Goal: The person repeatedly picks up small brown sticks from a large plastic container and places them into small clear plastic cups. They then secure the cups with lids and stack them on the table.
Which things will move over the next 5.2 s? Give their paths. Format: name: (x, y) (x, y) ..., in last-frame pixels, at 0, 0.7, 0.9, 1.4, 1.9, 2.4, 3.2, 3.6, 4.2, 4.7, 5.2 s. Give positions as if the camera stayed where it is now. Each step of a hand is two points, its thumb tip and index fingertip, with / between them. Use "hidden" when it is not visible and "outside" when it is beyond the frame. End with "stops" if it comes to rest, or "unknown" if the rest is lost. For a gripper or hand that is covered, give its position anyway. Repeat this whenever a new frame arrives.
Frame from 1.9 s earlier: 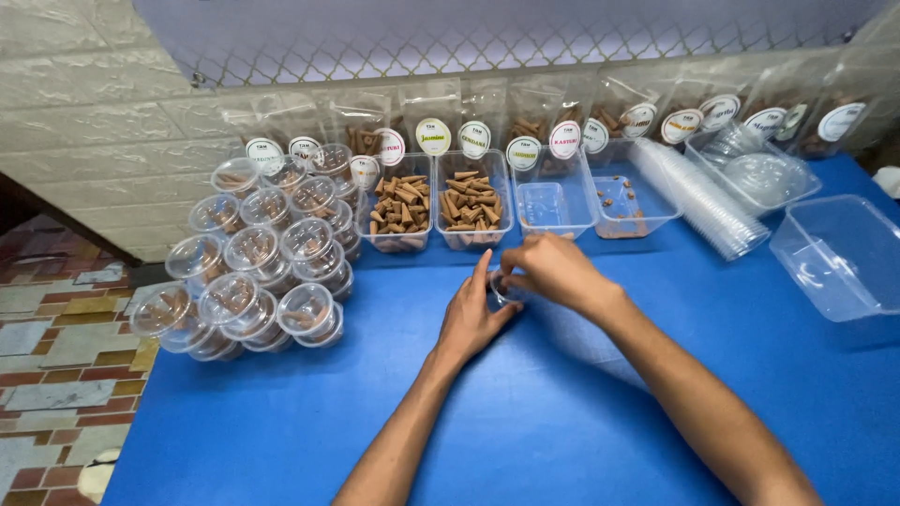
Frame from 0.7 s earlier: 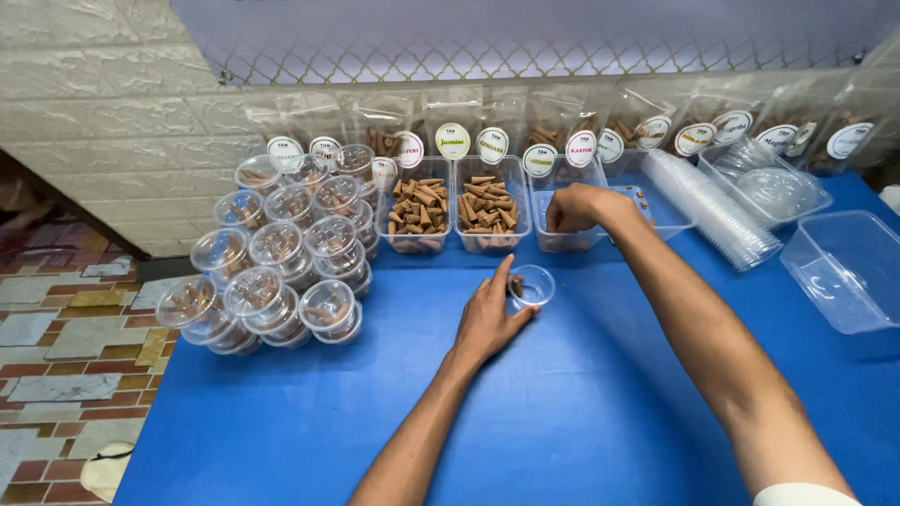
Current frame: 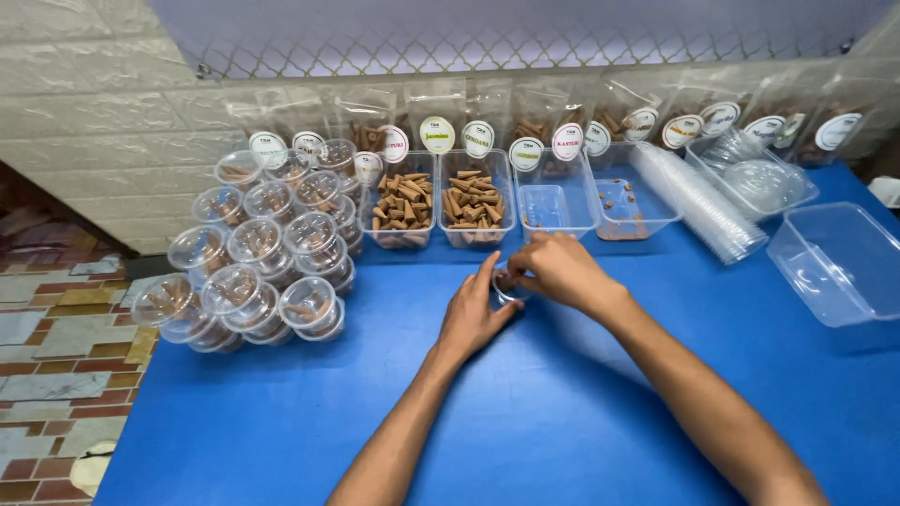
brown incense cone: hidden hidden hidden hidden (534, 211) (526, 276) (523, 286) stops
brown incense cone: hidden hidden hidden hidden hidden hidden hidden hidden hidden (516, 216) (509, 283)
right hand: (522, 282)/(521, 273) (514, 281)/(515, 276) (535, 239)/(527, 226) (529, 227)/(524, 222) (535, 214)/(533, 207) (531, 277)/(525, 270) (520, 269)/(523, 268) (528, 212)/(524, 210) (523, 221)/(522, 216) (529, 213)/(523, 204) (518, 291)/(514, 287)

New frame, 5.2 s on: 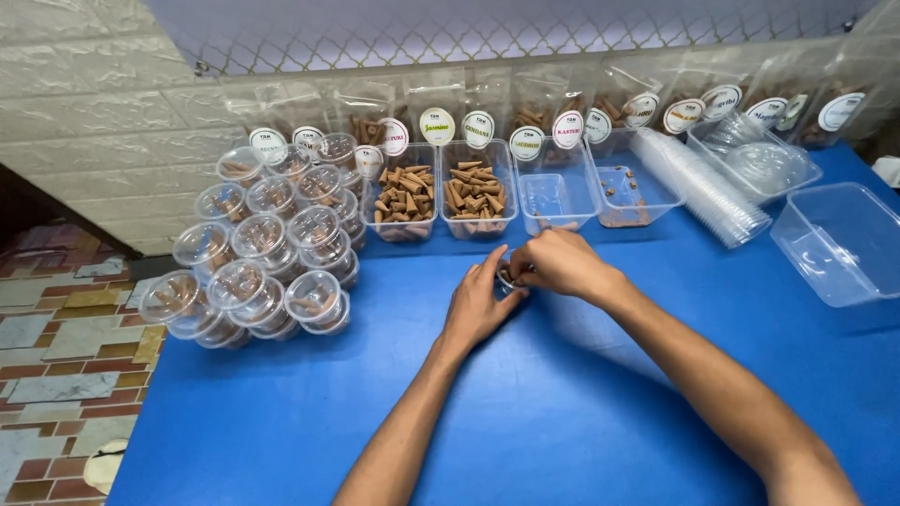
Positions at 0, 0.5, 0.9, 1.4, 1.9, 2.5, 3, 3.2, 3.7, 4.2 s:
small clear plastic cup: (512, 277) (517, 270) (521, 271) (535, 266) (711, 249) (717, 248) (719, 249) stops
clear round plastic lid: hidden hidden hidden hidden hidden hidden hidden hidden (797, 152) (817, 192)
left hand: (521, 297)/(504, 247) (524, 296)/(506, 246) (527, 298)/(507, 246) (544, 290)/(525, 239) (720, 269)/(699, 223) (716, 271)/(704, 224) stops
right hand: (523, 281)/(519, 277) (558, 257)/(536, 239) (527, 299)/(526, 256) (542, 292)/(543, 255) (715, 276)/(730, 241) (709, 278)/(726, 249) (840, 189)/(849, 189) (814, 165)/(821, 160) (825, 159)/(836, 155) (839, 175)/(841, 174)

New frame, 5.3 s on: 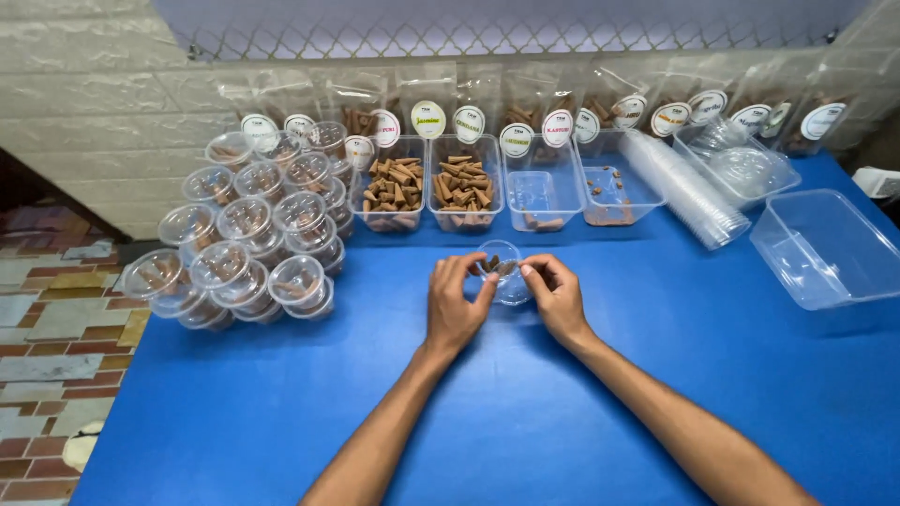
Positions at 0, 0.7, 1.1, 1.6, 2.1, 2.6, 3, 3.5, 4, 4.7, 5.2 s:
clear round plastic lid: (512, 285) (516, 296) (516, 296) (514, 298) (516, 294) (514, 299) (518, 288) (516, 298) (515, 295) (516, 294) (553, 250)
left hand: (497, 278)/(488, 258) (508, 286)/(506, 289) (502, 284)/(500, 288) (499, 286)/(494, 288) (498, 289)/(499, 276) (504, 283)/(505, 282) (497, 278)/(496, 278) (502, 284)/(497, 283) (495, 289)/(491, 284) (494, 285)/(491, 290) (508, 284)/(474, 240)
right hand: (525, 266)/(520, 263) (512, 278)/(510, 275) (521, 271)/(510, 270) (508, 279)/(503, 279) (520, 269)/(509, 269) (509, 281)/(503, 280) (526, 262)/(514, 267) (509, 279)/(504, 280) (521, 270)/(512, 271) (522, 270)/(510, 274) (565, 246)/(557, 235)

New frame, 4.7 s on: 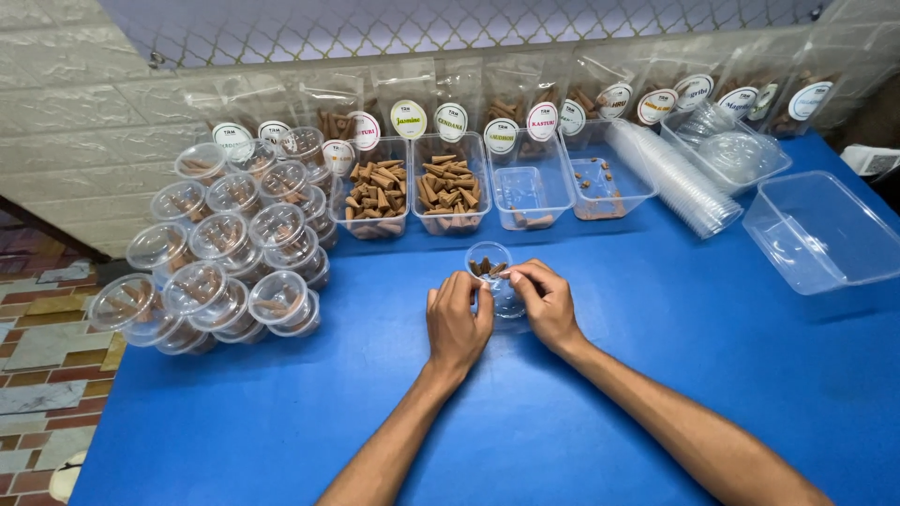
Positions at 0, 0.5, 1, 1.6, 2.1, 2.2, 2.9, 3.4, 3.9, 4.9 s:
small clear plastic cup: (488, 261) (487, 263) (510, 282) (500, 284) stops
clear round plastic lid: (508, 297) (543, 248) (515, 266) (500, 275) (499, 274) stops
left hand: (485, 288)/(481, 293) (499, 286)/(462, 242) (510, 306)/(487, 251) (506, 302)/(492, 256) (500, 293)/(486, 255) (499, 292)/(485, 255) (496, 281)/(482, 252) (486, 276)/(489, 259) stops
right hand: (513, 271)/(501, 276) (555, 243)/(547, 232) (528, 252)/(517, 248) (503, 274)/(497, 269) (500, 287)/(490, 275) (502, 284)/(491, 273) (509, 276)/(501, 262) (507, 275)/(502, 254) (510, 272)/(507, 249) (505, 274)/(502, 261)

